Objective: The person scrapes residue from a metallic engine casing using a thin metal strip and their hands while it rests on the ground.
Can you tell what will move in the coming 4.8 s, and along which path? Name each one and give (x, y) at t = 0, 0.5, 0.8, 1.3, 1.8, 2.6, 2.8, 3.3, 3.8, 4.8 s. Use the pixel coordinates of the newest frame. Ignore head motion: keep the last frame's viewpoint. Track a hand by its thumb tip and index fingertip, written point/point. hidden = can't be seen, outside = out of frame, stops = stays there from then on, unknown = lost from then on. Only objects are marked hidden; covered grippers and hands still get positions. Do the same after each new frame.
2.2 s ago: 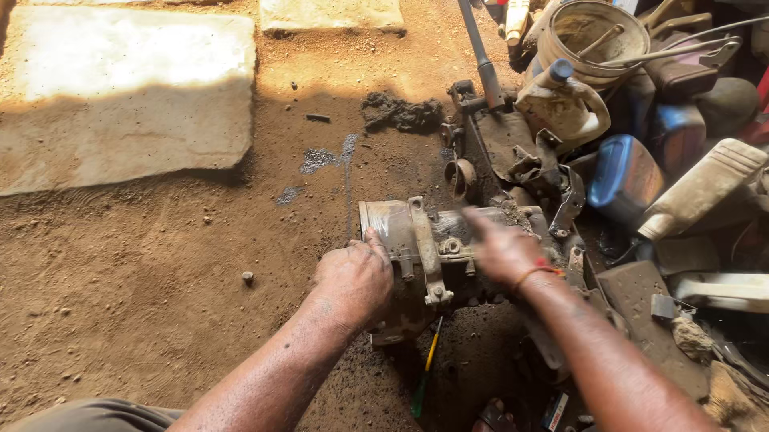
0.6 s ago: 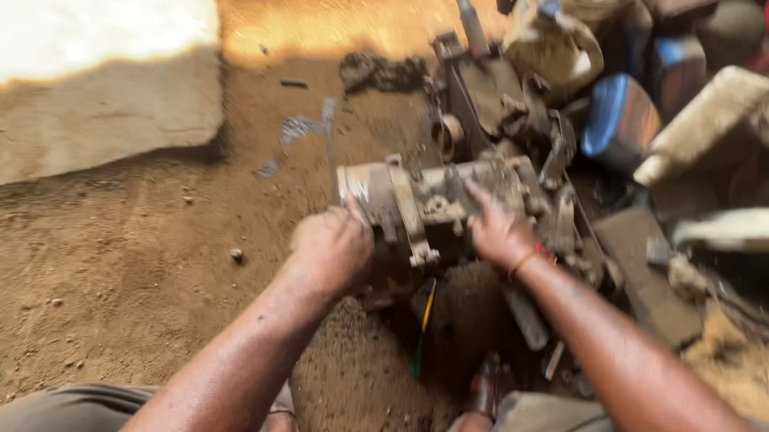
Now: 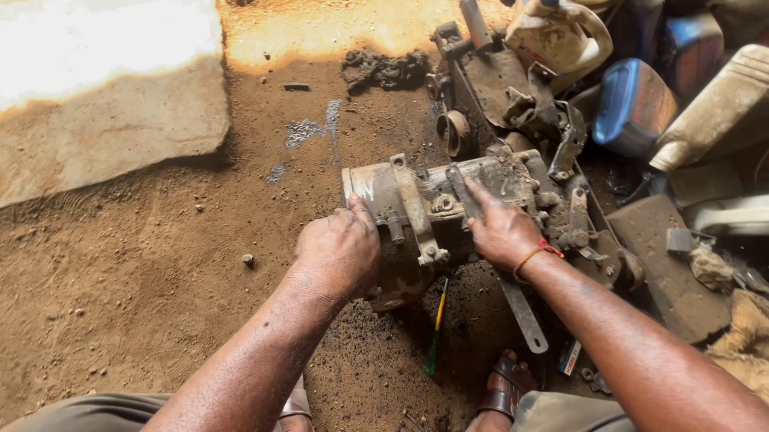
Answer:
long thin flat metal blade: (496, 260) (508, 251) (495, 252) (493, 211) (503, 223) (508, 224) (499, 224) (520, 248) (505, 225) (531, 226)
left hand: (359, 240)/(351, 198) (351, 239)/(344, 200) (356, 244)/(344, 208) (355, 244)/(347, 211) (354, 245)/(352, 206) (356, 247)/(350, 212) (354, 249)/(353, 206) (352, 247)/(347, 206) (354, 246)/(350, 207) (357, 234)/(339, 222)
right hand: (478, 218)/(467, 172) (483, 213)/(478, 171) (462, 206)/(462, 171) (446, 190)/(435, 171) (452, 200)/(446, 192) (453, 191)/(446, 186) (444, 197)/(435, 195) (461, 216)/(461, 212) (461, 192)/(463, 189) (477, 188)/(480, 188)

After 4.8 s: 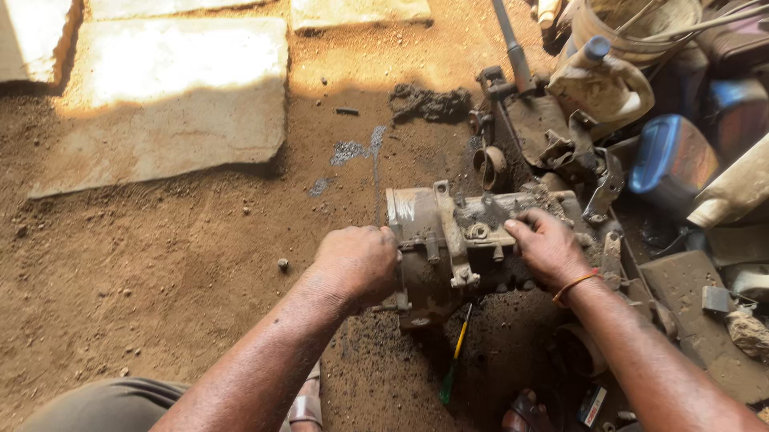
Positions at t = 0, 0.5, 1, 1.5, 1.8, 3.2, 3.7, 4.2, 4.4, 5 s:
long thin flat metal blade: (559, 266) (567, 227) (580, 221) (567, 239) (563, 250) (554, 232) (549, 242) (534, 242) (542, 239) (543, 244)
left hand: (388, 261)/(371, 248) (401, 253)/(371, 240) (355, 221)/(346, 227) (363, 205)/(357, 220) (372, 219)/(367, 214) (357, 247)/(388, 207) (352, 264)/(391, 216) (348, 259)/(398, 218) (343, 263)/(400, 218) (338, 261)/(368, 237)
right hand: (505, 225)/(508, 225) (494, 226)/(494, 228) (498, 215)/(494, 219) (474, 226)/(459, 213) (459, 236)/(450, 233) (460, 230)/(441, 212) (452, 241)/(440, 243) (453, 231)/(427, 224) (451, 231)/(427, 227) (447, 234)/(430, 230)

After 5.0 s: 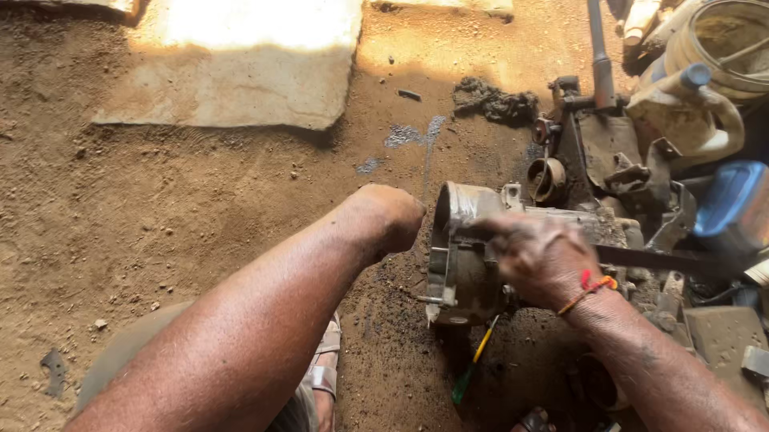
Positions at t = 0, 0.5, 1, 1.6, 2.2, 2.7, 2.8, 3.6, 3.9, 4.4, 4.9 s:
long thin flat metal blade: (603, 253) (600, 242) (607, 248) (581, 234) (574, 151) (620, 137) (617, 133) (511, 105) (500, 104) (492, 105) (499, 110)
left hand: (386, 231)/(417, 214) (391, 231)/(412, 219) (394, 227)/(402, 222) (436, 167)/(428, 170) (446, 72)/(436, 65) (453, 124)/(442, 121) (425, 103)/(417, 112) (434, 113)/(425, 110) (437, 110)/(428, 114) (426, 115)/(423, 113) (434, 118)/(424, 115)
right hand: (501, 225)/(482, 218) (492, 233)/(469, 224) (495, 231)/(472, 226) (524, 209)/(525, 177) (547, 162)/(557, 154) (541, 153)/(537, 142) (529, 162)/(527, 158) (478, 191)/(476, 169) (476, 191)/(478, 174) (476, 201)/(487, 173) (481, 203)/(492, 177)

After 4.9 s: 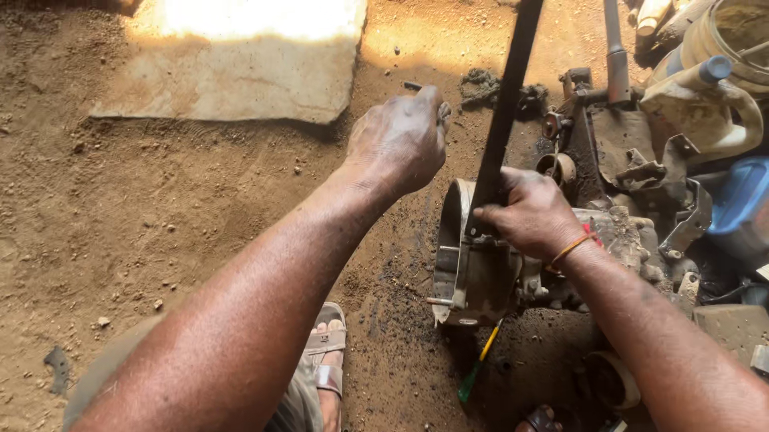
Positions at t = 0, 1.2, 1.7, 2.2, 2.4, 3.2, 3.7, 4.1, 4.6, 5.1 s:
long thin flat metal blade: (503, 110) (495, 110) (498, 112) (500, 110) (507, 110) (636, 116) (506, 344) (507, 333) (511, 330) (583, 307)
left hand: (437, 120)/(426, 116) (417, 133)/(421, 131) (420, 136)/(420, 133) (421, 136)/(417, 137) (419, 140)/(415, 138) (427, 164)/(409, 163) (458, 263)/(455, 255) (456, 275)/(454, 268) (452, 270)/(447, 268) (450, 272)/(446, 266)
right hand: (483, 207)/(495, 179) (474, 211)/(483, 179) (473, 213)/(484, 180) (468, 205)/(473, 181) (468, 207)/(467, 190) (504, 199)/(507, 206) (475, 276)/(471, 269) (475, 270)/(472, 262) (494, 265)/(488, 262) (505, 243)/(503, 231)

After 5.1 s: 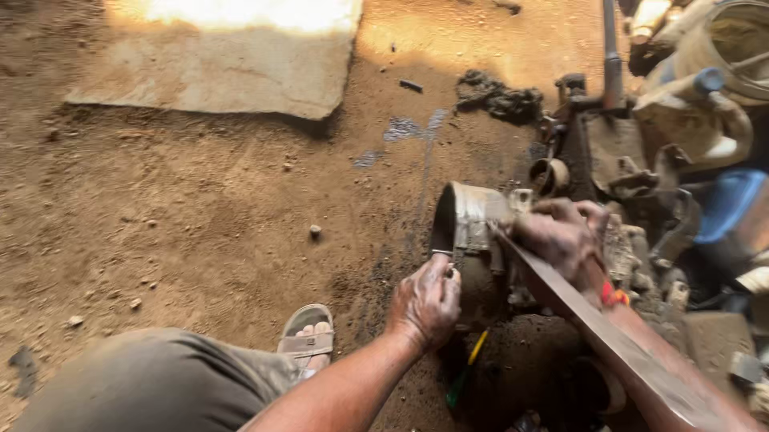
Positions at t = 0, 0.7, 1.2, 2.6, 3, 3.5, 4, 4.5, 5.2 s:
long thin flat metal blade: (583, 314) (534, 261) (580, 171) (553, 174) (525, 203) (517, 197) (498, 189) (498, 161) (588, 118)
right hand: (506, 249)/(505, 236) (488, 238)/(500, 240) (478, 209)/(477, 207) (473, 204)/(473, 200) (487, 228)/(485, 225) (486, 232)/(485, 232) (473, 223)/(473, 227) (483, 209)/(484, 222) (485, 200)/(485, 198)

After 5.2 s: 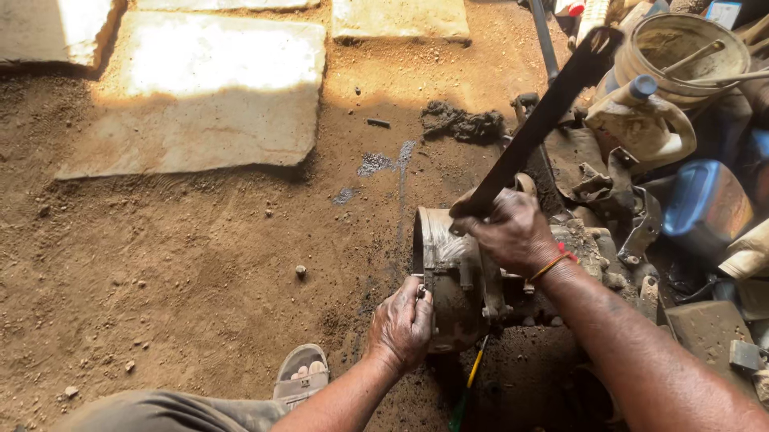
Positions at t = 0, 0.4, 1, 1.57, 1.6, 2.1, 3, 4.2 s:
long thin flat metal blade: (531, 134) (469, 139) (587, 120) (409, 281) (397, 292) (480, 395) (344, 243) (376, 231)
crumpled dirty pink rag: hidden hidden hidden hidden hidden (488, 280) (642, 290) (498, 283)
left hand: (423, 298)/(422, 291) (428, 297)/(425, 289) (428, 290)/(424, 288) (512, 320)/(524, 269) (519, 323)/(534, 261) (484, 232)/(494, 254) (433, 248)/(418, 241) (446, 247)/(431, 247)
right hand: (453, 221)/(453, 220) (433, 213)/(437, 210) (481, 200)/(483, 194) (496, 267)/(492, 252) (492, 272)/(486, 255) (504, 303)/(535, 256) (655, 281)/(637, 264) (484, 293)/(501, 250)

